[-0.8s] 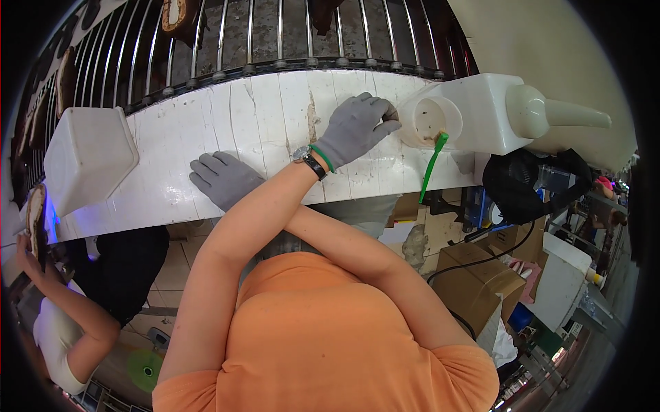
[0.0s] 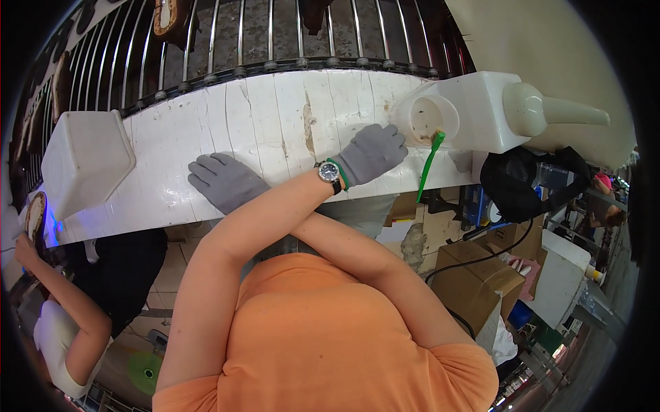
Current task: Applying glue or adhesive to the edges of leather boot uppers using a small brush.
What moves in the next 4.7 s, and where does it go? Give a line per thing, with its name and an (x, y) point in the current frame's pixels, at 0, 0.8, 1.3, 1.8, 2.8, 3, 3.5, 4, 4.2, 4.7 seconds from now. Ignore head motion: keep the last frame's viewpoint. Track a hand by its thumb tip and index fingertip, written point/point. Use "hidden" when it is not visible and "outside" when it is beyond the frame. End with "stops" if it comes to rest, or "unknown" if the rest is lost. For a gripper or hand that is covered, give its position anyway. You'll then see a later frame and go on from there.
left hand: (395, 158)/(392, 154) (386, 105)/(372, 103) (372, 102)/(366, 99) (334, 175)/(336, 168) (335, 171)/(336, 166) (343, 163)/(342, 154) (334, 171)/(332, 165) (351, 142)/(340, 137) (334, 119)/(325, 127) (339, 123)/(326, 132)

